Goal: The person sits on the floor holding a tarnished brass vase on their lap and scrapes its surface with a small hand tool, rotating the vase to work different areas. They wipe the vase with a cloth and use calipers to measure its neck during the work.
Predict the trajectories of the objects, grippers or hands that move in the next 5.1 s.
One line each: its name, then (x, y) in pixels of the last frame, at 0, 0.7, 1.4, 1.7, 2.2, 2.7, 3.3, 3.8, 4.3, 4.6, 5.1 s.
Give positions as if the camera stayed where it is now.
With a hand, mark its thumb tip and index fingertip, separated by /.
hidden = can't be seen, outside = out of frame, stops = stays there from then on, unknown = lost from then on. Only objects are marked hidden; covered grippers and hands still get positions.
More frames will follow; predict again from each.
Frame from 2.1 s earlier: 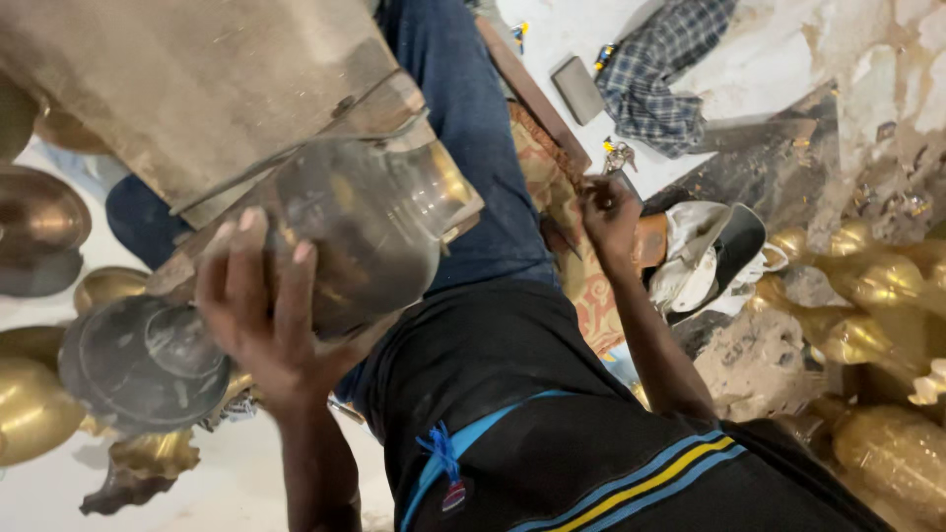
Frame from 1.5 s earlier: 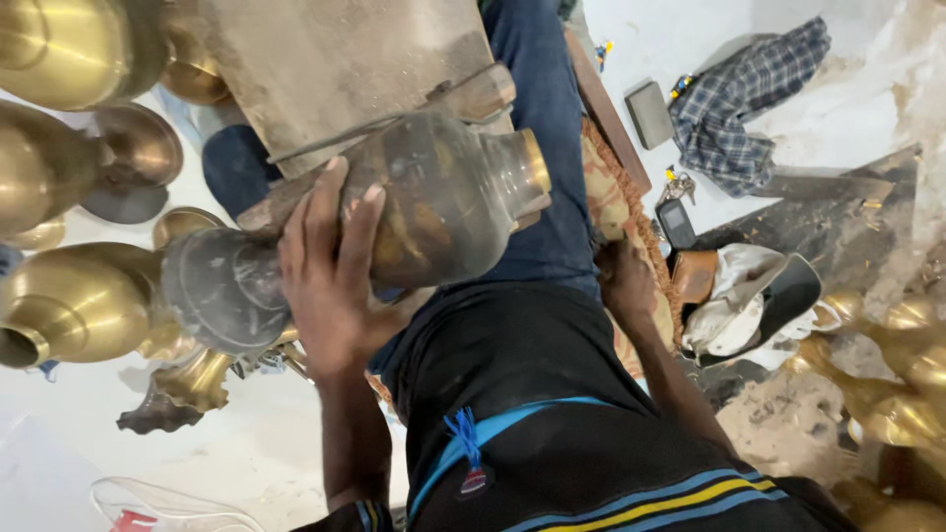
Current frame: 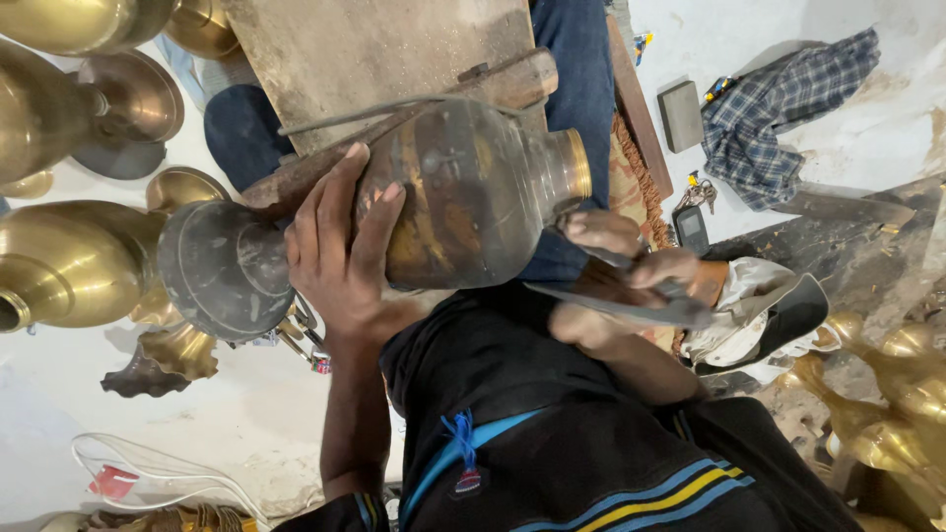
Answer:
metal calipers: (628, 296) (644, 293) (623, 290) (645, 262) (700, 272) (636, 278) (611, 304) stops
left hand: (447, 250)/(392, 183) (459, 244)/(397, 184) (460, 244)/(402, 183) (452, 248)/(404, 181) (451, 246)/(404, 178) (448, 248)/(405, 183) (445, 247)/(414, 196) (451, 262)/(414, 201) (472, 279)/(431, 203) (468, 283)/(430, 198) (481, 258)/(415, 175)
right hand: (615, 308)/(644, 269) (597, 306)/(699, 242) (556, 296)/(632, 270) (595, 288)/(692, 213) (684, 296)/(717, 248) (629, 300)/(665, 251) (546, 296)/(590, 253) (552, 293)/(580, 234) (551, 283)/(566, 229) stops

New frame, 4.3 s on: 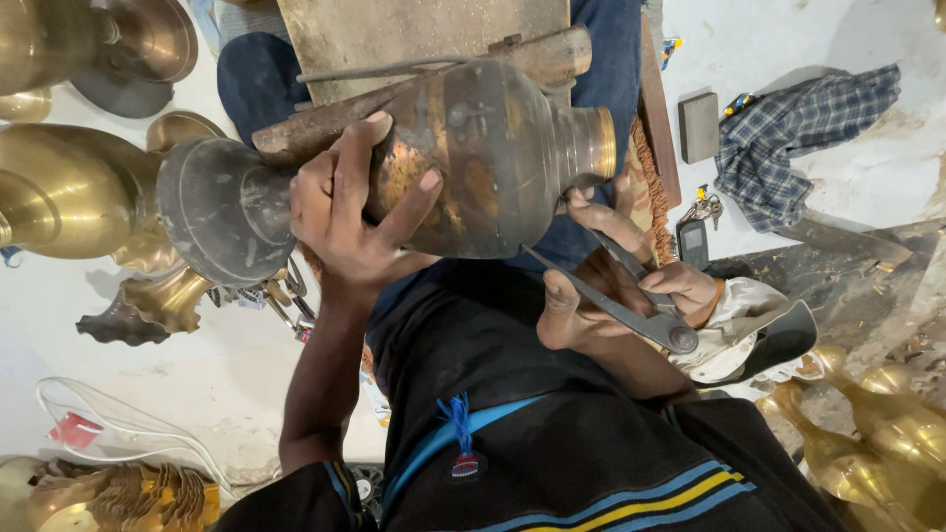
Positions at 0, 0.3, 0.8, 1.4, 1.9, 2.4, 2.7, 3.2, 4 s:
left hand: (470, 253)/(437, 165) (466, 256)/(437, 160) (482, 234)/(424, 136) (466, 234)/(427, 157) (490, 259)/(433, 125) (493, 239)/(422, 126) (488, 241)/(422, 141) (496, 236)/(424, 119) (493, 249)/(412, 114)

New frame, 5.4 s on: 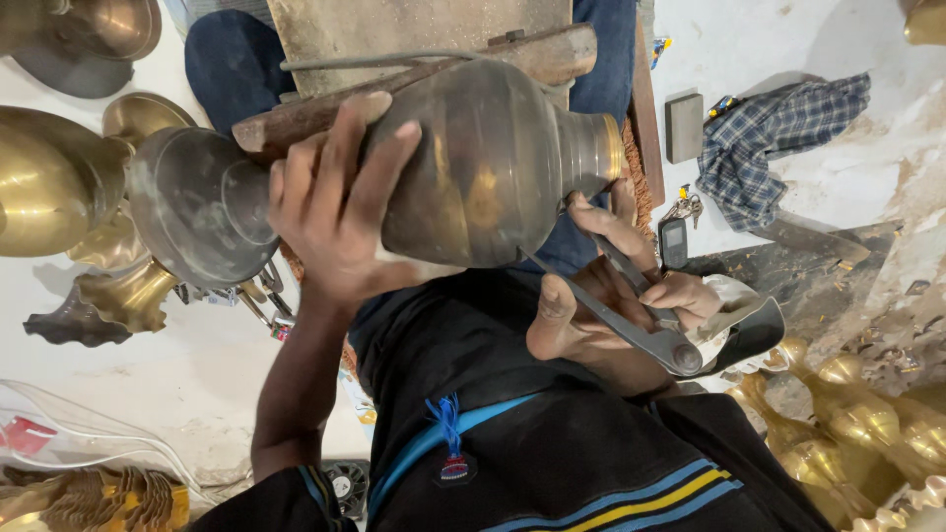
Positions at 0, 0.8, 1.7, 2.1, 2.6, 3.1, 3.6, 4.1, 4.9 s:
metal calipers: (624, 304) (622, 305) (626, 301) (627, 302) (628, 303) (630, 299) (628, 299) (636, 295) (642, 291)
left hand: (472, 246)/(407, 123) (479, 236)/(401, 118) (484, 236)/(401, 101) (472, 216)/(412, 131) (491, 265)/(395, 95) (433, 168)/(408, 122) (479, 244)/(400, 120) (486, 261)/(400, 88) (477, 263)/(402, 80)
right hand: (559, 266)/(596, 213) (552, 267)/(575, 213) (565, 270)/(575, 254) (569, 280)/(590, 267) (565, 263)/(586, 220) (576, 273)/(590, 247) (554, 260)/(557, 223) (574, 257)/(609, 216) (587, 259)/(603, 261)

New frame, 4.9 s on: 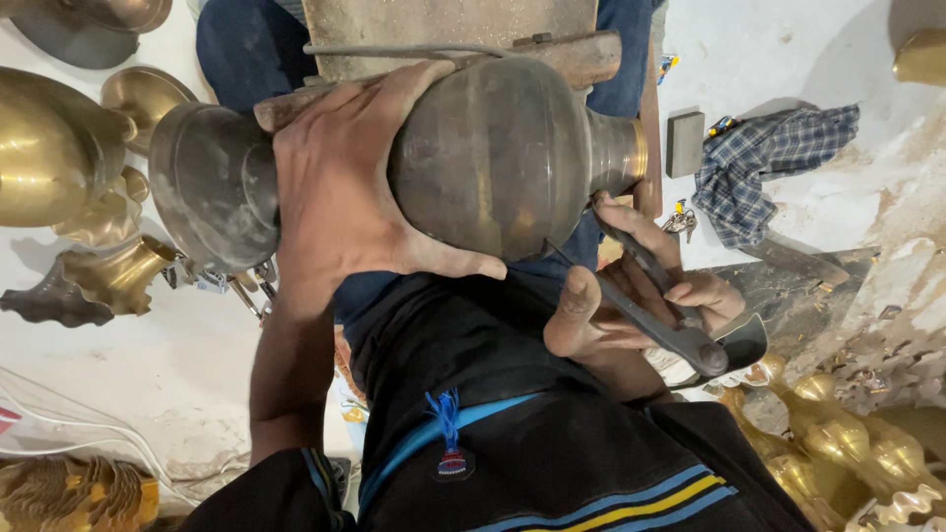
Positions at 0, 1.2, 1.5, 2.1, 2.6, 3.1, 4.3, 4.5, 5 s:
wooden-handled scraping tool: hidden hidden hidden hidden hidden hidden (633, 239) (626, 237) (625, 258)
metal calipers: (646, 300) (650, 302) (647, 302) (761, 275) hidden hidden hidden hidden hidden
left hand: (489, 263)/(432, 73) (503, 230)/(430, 114) (499, 243)/(435, 89) (511, 251)/(420, 110) (482, 215)/(394, 117) (479, 250)/(414, 135) (474, 235)/(400, 143) (459, 220)/(402, 134) (437, 204)/(432, 148)
right hand: (594, 266)/(609, 268) (590, 257)/(621, 210) (589, 261)/(626, 247) (717, 260)/(779, 244) (600, 257)/(617, 246) (615, 244)/(630, 240) (596, 226)/(588, 212) (576, 225)/(592, 212) (579, 224)/(596, 236)

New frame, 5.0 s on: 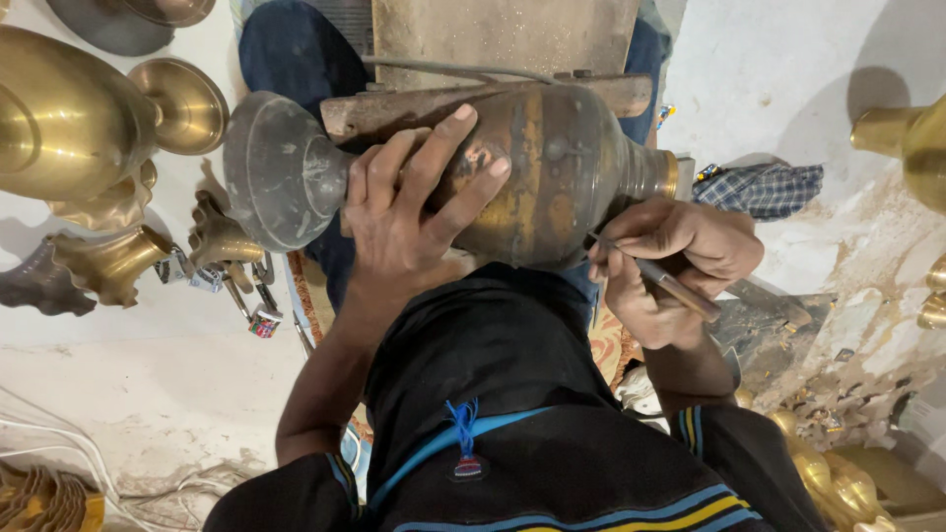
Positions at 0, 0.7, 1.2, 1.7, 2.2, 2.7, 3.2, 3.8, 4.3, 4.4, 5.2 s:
wooden-handled scraping tool: (656, 276) (686, 289) (681, 287) (676, 284) (678, 290) (677, 296) (675, 295) (691, 288) (674, 291) (665, 291) (656, 290)
left hand: (482, 216)/(502, 161) (446, 170)/(511, 142) (487, 263)/(486, 163) (282, 235)/(234, 103) (281, 228)/(237, 103) (277, 210)/(255, 107) (286, 178)/(269, 162) (317, 223)/(284, 162) (287, 197)/(299, 181) (293, 196)/(302, 178) (311, 217)/(309, 192)
right hand: (615, 243)/(629, 255) (650, 259)/(626, 275) (648, 259)/(626, 277) (652, 283)/(619, 272) (628, 273)/(620, 265) (633, 247)/(647, 262) (631, 245)/(645, 257) (615, 253)/(625, 253) (623, 244)/(650, 266) (611, 246)/(645, 274) (600, 243)/(632, 274)

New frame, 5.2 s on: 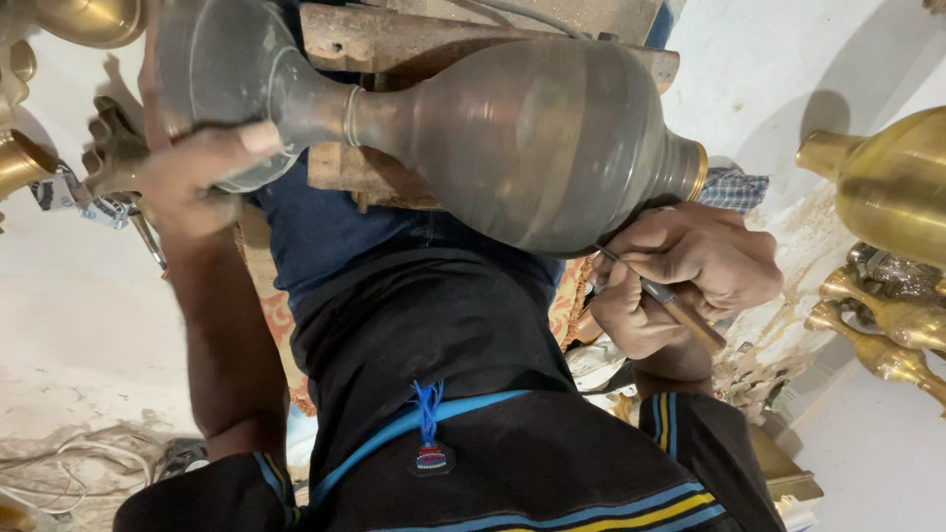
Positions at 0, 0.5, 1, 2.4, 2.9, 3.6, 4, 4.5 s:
left hand: (263, 158)/(264, 127) (282, 163)/(241, 84) (265, 141)/(233, 71) (250, 144)/(258, 97) (284, 145)/(257, 86) (279, 169)/(247, 85) (283, 164)/(275, 120) (253, 137)/(251, 96)
right hand: (611, 240)/(637, 277) (607, 243)/(630, 269) (614, 240)/(627, 265) (616, 239)/(633, 268) (611, 241)/(626, 265) (614, 242)/(643, 273) (623, 267)/(625, 275) (610, 264)/(623, 276)

